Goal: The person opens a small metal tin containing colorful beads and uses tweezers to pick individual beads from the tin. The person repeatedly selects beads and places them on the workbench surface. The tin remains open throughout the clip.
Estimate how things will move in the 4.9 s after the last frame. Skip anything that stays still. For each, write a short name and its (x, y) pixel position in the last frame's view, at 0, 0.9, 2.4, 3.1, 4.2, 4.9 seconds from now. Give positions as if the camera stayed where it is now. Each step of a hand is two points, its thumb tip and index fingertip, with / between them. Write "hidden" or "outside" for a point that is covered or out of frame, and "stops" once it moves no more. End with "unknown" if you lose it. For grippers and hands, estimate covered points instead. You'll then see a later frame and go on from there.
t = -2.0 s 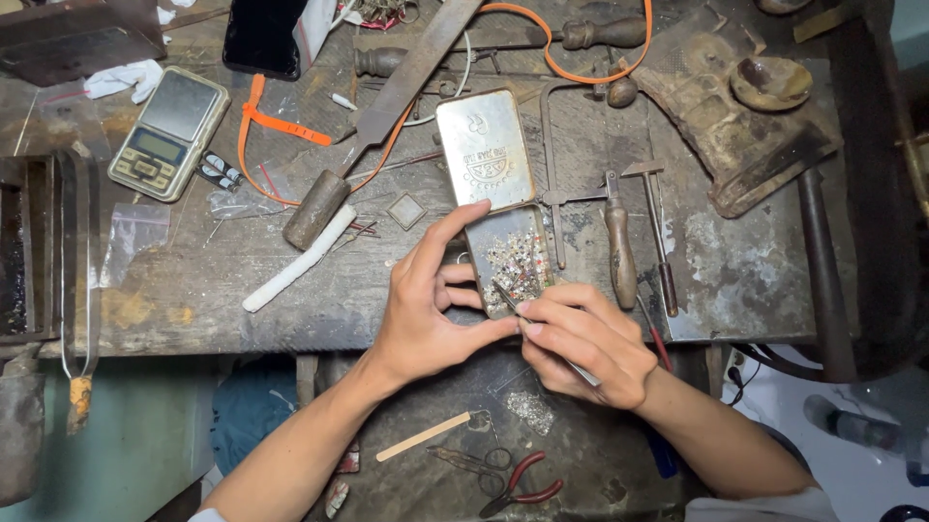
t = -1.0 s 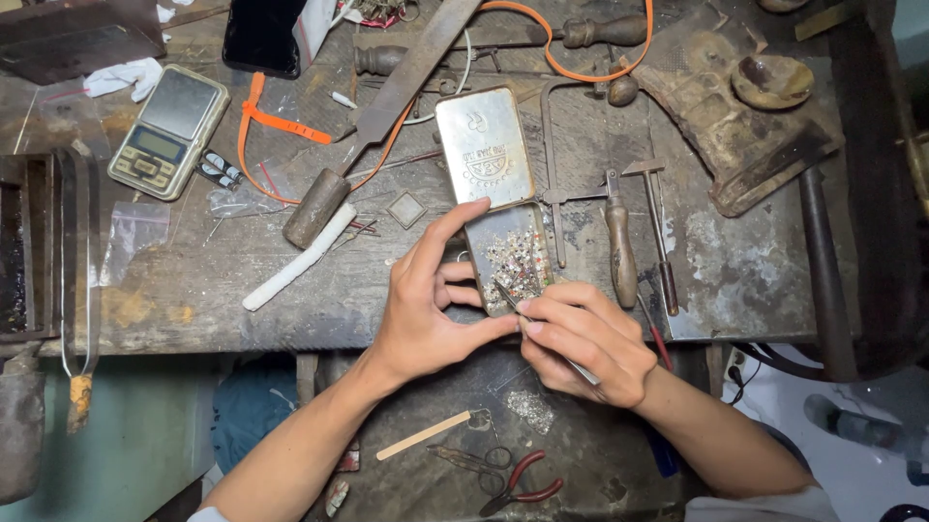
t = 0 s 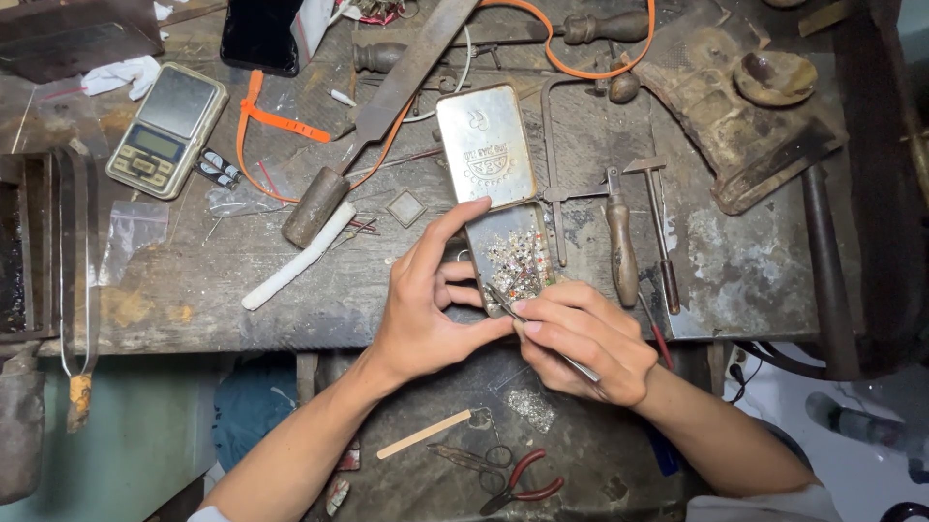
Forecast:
small hinged metal tin of beads: (499, 204) (500, 205) (532, 260) (541, 264) (543, 256) (535, 244)
metal tweezers: (544, 335) (545, 336) (576, 307) (561, 335) (583, 334) (573, 327)
left hand: (524, 318)/(483, 204) (527, 320)/(482, 203) (499, 367)/(526, 233) (497, 381)/(529, 239) (503, 378)/(528, 239) (506, 374)/(520, 230)
right hand: (517, 336)/(531, 321) (518, 333)/(532, 318) (538, 311)/(560, 298) (534, 335)/(558, 328) (551, 327)/(577, 323) (545, 324)/(568, 320)

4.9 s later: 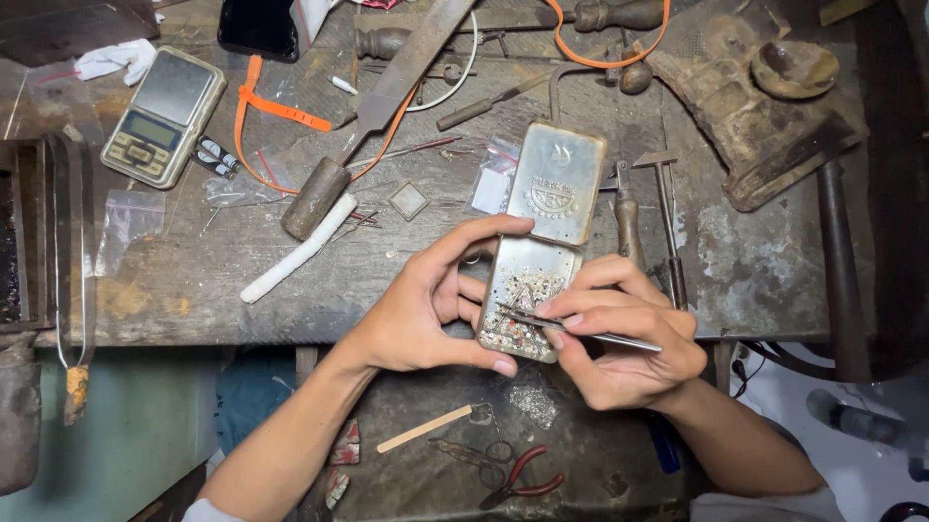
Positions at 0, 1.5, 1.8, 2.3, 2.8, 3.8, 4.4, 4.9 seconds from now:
small hinged metal tin of beads: (541, 241) (539, 239) (538, 238) (528, 229) (358, 231) (386, 258) stops
metal tweezers: (579, 328) (568, 342) (566, 342) (602, 342) (513, 322) (608, 270) (639, 221) (618, 214)
small clear zip bag of sparkling stones: (511, 201) (511, 201) (511, 201) (511, 201) (511, 201) (511, 201) (511, 201) (551, 201)
left hand: (509, 375)/(526, 225) (511, 371)/(523, 222) (511, 371)/(523, 222) (506, 362)/(512, 211) (388, 358)/(339, 230) (402, 370)/(372, 259) (409, 370)/(379, 261) (408, 371)/(378, 263)
right hand: (550, 324)/(574, 320) (538, 341)/(562, 334) (535, 337)/(559, 333) (566, 337)/(600, 333) (493, 311)/(505, 315) (580, 272)/(576, 258) (623, 223)/(601, 211) (590, 208)/(586, 214)

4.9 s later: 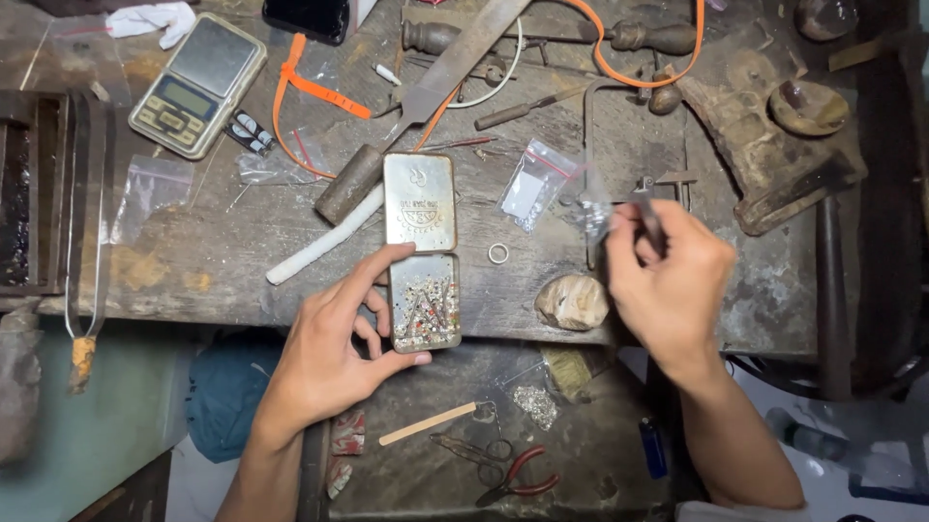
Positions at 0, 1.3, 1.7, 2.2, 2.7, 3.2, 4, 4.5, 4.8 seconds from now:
small hinged metal tin of beads: (422, 254) (423, 252) (423, 251) (423, 252) (424, 253) (423, 252) (423, 252) (537, 213) (564, 245)
metal tweezers: (650, 226) (544, 307) (543, 308) (547, 305) (624, 266) (519, 280) (519, 283) (740, 342) (748, 322)
small clear zip bag of sparkling stones: (592, 207) (489, 287) (489, 287) (489, 287) (489, 287) (489, 287) (489, 287) hidden hidden
left hand: (430, 363)/(411, 253) (433, 362)/(411, 253) (432, 363)/(411, 254) (432, 363)/(411, 254) (434, 365)/(410, 255) (437, 366)/(410, 254) (438, 366)/(411, 251) (575, 352)/(516, 215) (569, 376)/(547, 239)
right hand: (623, 218)/(619, 223) (527, 302)/(528, 302) (525, 302)/(526, 299) (527, 299)/(527, 292) (592, 244)/(602, 218) (524, 284)/(519, 254) (522, 286)/(524, 279) (795, 363)/(738, 326) (740, 321)/(758, 304)

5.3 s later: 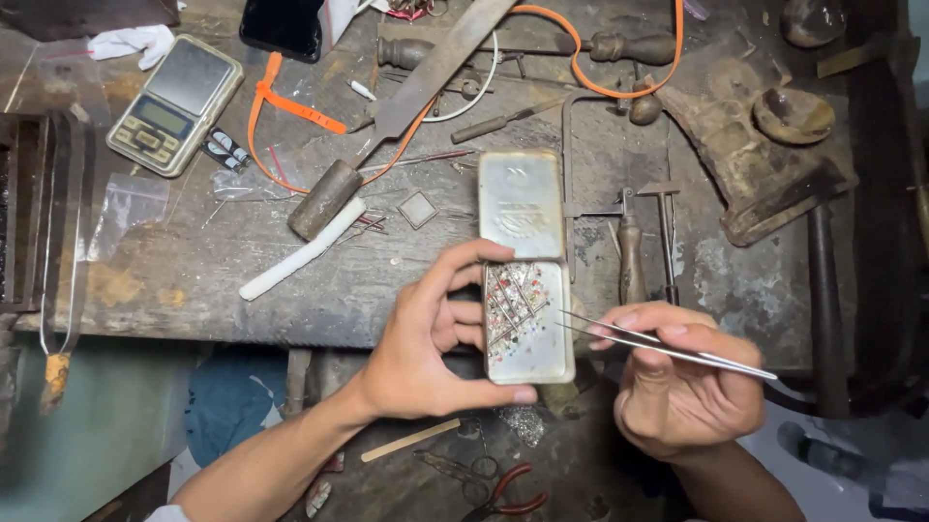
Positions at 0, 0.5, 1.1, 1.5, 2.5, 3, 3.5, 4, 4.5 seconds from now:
small hinged metal tin of beads: (524, 261) (515, 256) (504, 243) stops
metal tweezers: (668, 347) (666, 355) (627, 351) (627, 358) (624, 361) (614, 356) (611, 364) (607, 370) (604, 375)
left hand: (527, 402)/(508, 256) (534, 398)/(500, 258) (524, 386)/(485, 241) stops
right hand: (648, 349)/(675, 340) (629, 350)/(644, 331) (601, 350)/(646, 350) (602, 356)/(646, 356) (601, 363)/(641, 357) (594, 353)/(636, 353) (590, 359)/(631, 363) (584, 363)/(626, 370) (579, 367)/(624, 378)

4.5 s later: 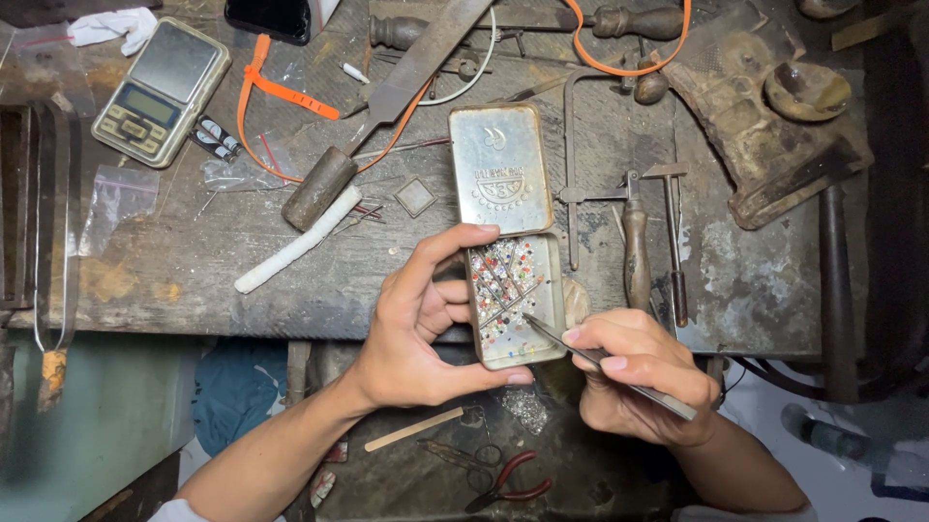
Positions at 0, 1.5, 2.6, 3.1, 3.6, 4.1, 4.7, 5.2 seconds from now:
small hinged metal tin of beads: (508, 235) (508, 234) (405, 168) (347, 190) (393, 232) (499, 227) (490, 236) (491, 237)
metal tweezers: (608, 365) (618, 367) (611, 371) (518, 319) (555, 329) (585, 334) (570, 344) (571, 348)
left hand: (524, 383)/(489, 234) (521, 382)/(489, 232) (466, 302)/(380, 170) (410, 313)/(331, 196) (434, 348)/(382, 239) (517, 360)/(483, 232) (510, 370)/(476, 238) (507, 371)/(474, 236)
right hand: (582, 357)/(629, 368) (594, 359)/(639, 371) (579, 371)/(619, 366) (500, 311)/(516, 320) (531, 329)/(555, 323) (571, 336)/(616, 337) (558, 348)/(596, 346) (556, 348)/(595, 350)

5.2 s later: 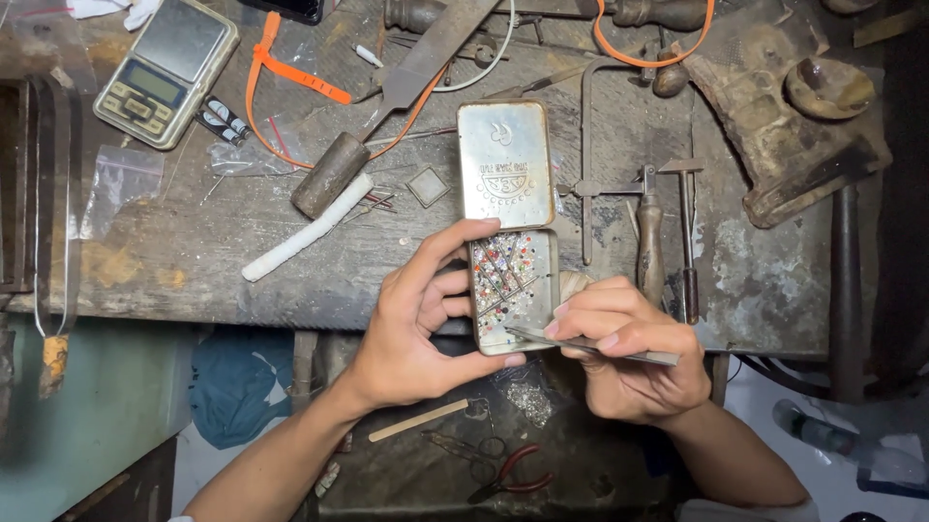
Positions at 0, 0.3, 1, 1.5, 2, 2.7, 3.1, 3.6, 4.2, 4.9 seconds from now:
right hand: (574, 345)/(617, 347) (574, 341)/(616, 353) (568, 340)/(612, 350) (561, 347)/(609, 358) (573, 348)/(622, 358) (565, 353)/(607, 363) (566, 355)/(610, 361) (584, 345)/(608, 351) (566, 329)/(583, 334) (566, 329)/(578, 332)

